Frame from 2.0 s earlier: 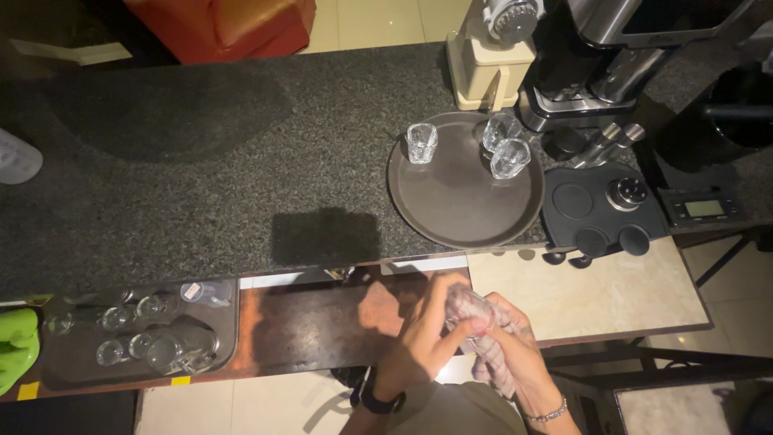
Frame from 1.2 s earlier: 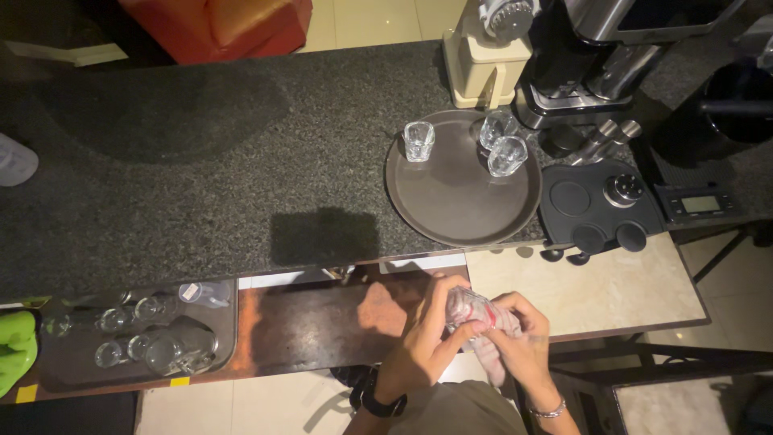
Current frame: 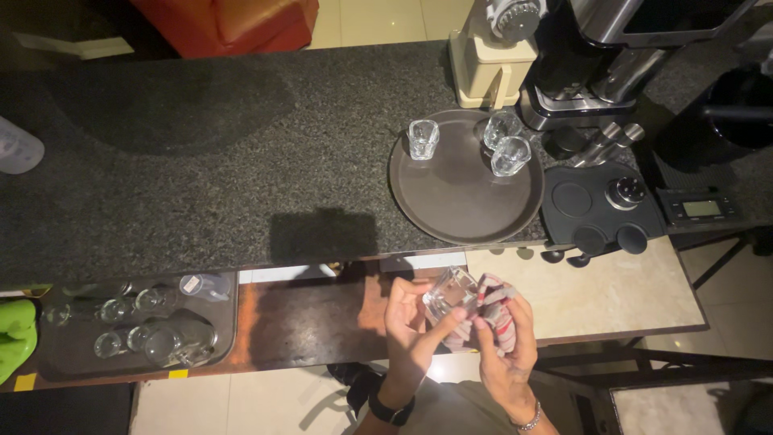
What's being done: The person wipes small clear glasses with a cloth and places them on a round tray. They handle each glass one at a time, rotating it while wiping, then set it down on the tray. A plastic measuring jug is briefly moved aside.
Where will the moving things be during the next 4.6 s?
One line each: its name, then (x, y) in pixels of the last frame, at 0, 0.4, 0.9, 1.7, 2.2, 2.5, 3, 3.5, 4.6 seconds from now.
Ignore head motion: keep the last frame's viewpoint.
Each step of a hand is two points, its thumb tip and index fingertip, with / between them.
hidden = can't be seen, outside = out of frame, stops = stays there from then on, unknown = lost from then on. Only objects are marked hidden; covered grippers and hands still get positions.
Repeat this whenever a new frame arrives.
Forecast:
small clear glass: (451, 297) (450, 292) (461, 306) (463, 301) (462, 297) (463, 299) (458, 295) (453, 288) (480, 306)
red-striped white cloth: (493, 314) (488, 313) (499, 305) (494, 308) (495, 303) (493, 304) (494, 306) (490, 309) (485, 291)
left hand: (460, 314)/(433, 292) (463, 316)/(439, 267) (475, 329)/(452, 275) (471, 323)/(451, 270) (473, 322)/(449, 272) (475, 328)/(451, 274) (467, 311)/(447, 266) (464, 303)/(446, 263) (484, 338)/(471, 281)
right hand: (481, 319)/(504, 294) (479, 327)/(498, 297) (492, 319)/(510, 287) (488, 320)/(505, 285) (486, 319)/(497, 284) (481, 319)/(485, 291) (487, 319)/(497, 294) (483, 320)/(496, 294) (501, 304)/(491, 275)

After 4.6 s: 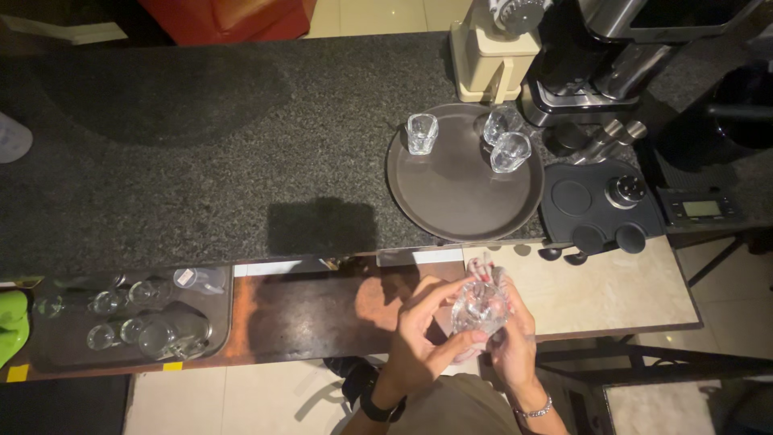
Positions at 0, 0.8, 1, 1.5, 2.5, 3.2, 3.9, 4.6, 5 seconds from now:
small clear glass: (478, 307) (467, 299) (469, 302) (478, 306) (490, 307) (508, 281) (496, 251) (482, 248) (472, 251)
red-striped white cloth: (483, 290) (452, 308) (452, 305) (459, 311) (461, 319) (471, 305) (452, 277) (439, 282) (434, 272)
left hand: (482, 340)/(470, 281) (470, 311)/(463, 270) (475, 312)/(465, 269) (446, 300)/(457, 271) (457, 306)/(463, 289) (466, 302)/(469, 277) (454, 265)/(451, 243) (438, 272)/(440, 253) (430, 259)/(431, 239)
right hand: (498, 304)/(490, 274) (498, 309)/(471, 281) (481, 311)/(473, 278) (494, 321)/(480, 283) (475, 329)/(499, 285) (494, 298)/(517, 265) (478, 268)/(507, 220) (468, 263)/(491, 215) (476, 267)/(482, 212)

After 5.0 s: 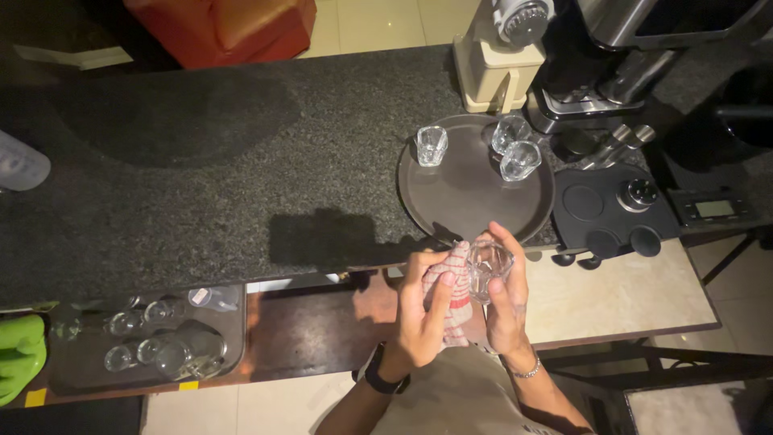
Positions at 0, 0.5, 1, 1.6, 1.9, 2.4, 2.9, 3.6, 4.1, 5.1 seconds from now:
small clear glass: (489, 267) (499, 256) (497, 263) (498, 243) (504, 244) (500, 262) (501, 264) (497, 266) (507, 255) (503, 256)
red-striped white cloth: (453, 290) (471, 287) (467, 274) (484, 276) (487, 276) (476, 272) (480, 271) (475, 271) (486, 279) (468, 275)
left hand: (448, 278)/(449, 258) (466, 278)/(463, 256) (467, 271)/(465, 239) (487, 283)/(503, 259) (489, 288)/(511, 262) (484, 281)/(499, 258) (479, 283)/(484, 273) (484, 286)/(494, 264) (499, 295)/(509, 276) (470, 272)/(461, 250)
right hand: (495, 284)/(496, 228) (495, 272)/(509, 225) (508, 270)/(507, 224) (526, 252)/(509, 215) (528, 250)/(513, 215) (521, 261)/(506, 225) (524, 264)/(504, 225) (519, 262)/(500, 226) (541, 254)/(514, 223) (495, 270)/(509, 249)

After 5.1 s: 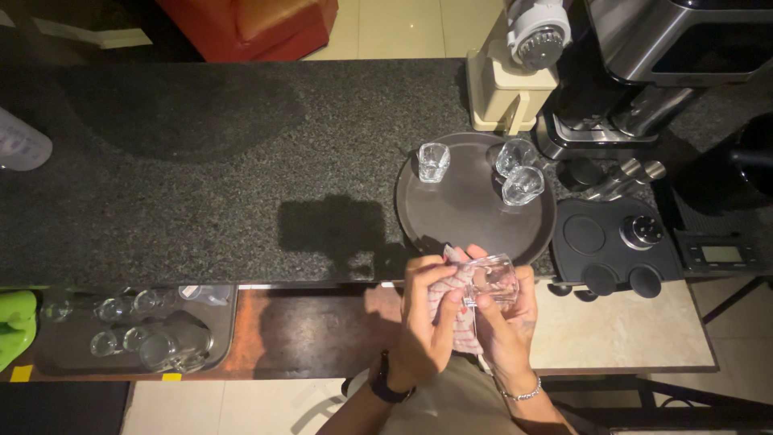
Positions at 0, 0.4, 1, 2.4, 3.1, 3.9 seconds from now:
small clear glass: (492, 280) (490, 284) (506, 271) (479, 290) (474, 302) (476, 306)
red-striped white cloth: (453, 297) (456, 305) (474, 317) (440, 290) (441, 305) (438, 309)
left hand: (456, 293)/(448, 270) (448, 293)/(447, 274) (472, 307)/(469, 293) (425, 290)/(441, 269) (436, 318)/(447, 295) (442, 315)/(434, 304)
right hand: (482, 294)/(499, 273) (487, 296)/(502, 247) (508, 281)/(517, 238) (465, 312)/(473, 271) (453, 325)/(464, 279) (454, 330)/(468, 285)

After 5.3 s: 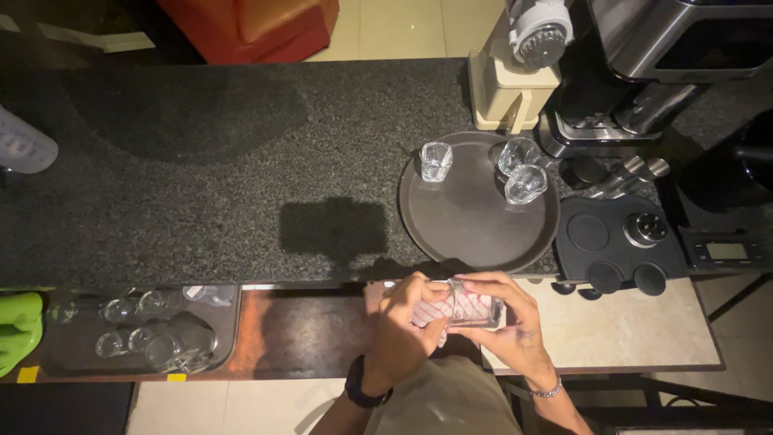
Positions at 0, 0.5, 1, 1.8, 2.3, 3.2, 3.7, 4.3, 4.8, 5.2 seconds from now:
small clear glass: (476, 304) (478, 302) (480, 304) (478, 303) (478, 304) (473, 304) (474, 307) (480, 307) (470, 302) (499, 274)
red-striped white cloth: (440, 308) (441, 305) (440, 308) (439, 308) (439, 308) (433, 309) (434, 311) (440, 311) (433, 308) (430, 286)
left hand: (445, 314)/(432, 297) (446, 312)/(435, 296) (449, 316)/(439, 297) (445, 316)/(451, 290) (448, 315)/(450, 293) (444, 316)/(448, 295) (444, 318)/(448, 298) (449, 320)/(453, 300) (445, 313)/(445, 293) (422, 297)/(416, 270)
right hand: (456, 336)/(471, 291) (457, 332)/(472, 287) (459, 331)/(473, 287) (458, 336)/(474, 294) (458, 334)/(473, 291) (456, 328)/(469, 288) (454, 333)/(470, 292) (463, 320)/(463, 288) (450, 326)/(464, 283) (519, 292)/(501, 257)

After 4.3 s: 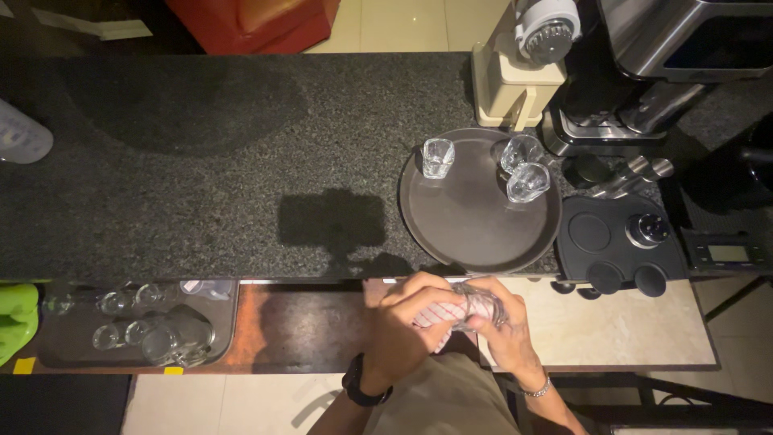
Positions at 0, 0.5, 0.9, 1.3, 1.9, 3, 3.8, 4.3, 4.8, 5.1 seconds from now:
small clear glass: (481, 307) (471, 302) (500, 274) (466, 294) (469, 287) (486, 279) (496, 292) (473, 323) (464, 338) (469, 337)
red-striped white cloth: (441, 311) (434, 308) (432, 285) (432, 283) (438, 293) (446, 303) (453, 309) (446, 313) (447, 334) (463, 328)
left hand: (450, 320)/(455, 300) (446, 313)/(447, 292) (423, 297)/(418, 269) (432, 288)/(435, 255) (432, 291)/(443, 261) (445, 305)/(447, 263) (452, 318)/(458, 274) (475, 356)/(451, 283) (476, 365)/(452, 293) (496, 373)/(467, 298)
right hand: (464, 320)/(464, 288) (450, 325)/(465, 283) (521, 293)/(502, 257) (459, 316)/(477, 271) (459, 309)/(488, 271) (492, 296)/(499, 256) (471, 307)/(503, 278) (464, 348)/(481, 298) (482, 361)/(474, 285) (497, 361)/(479, 268)

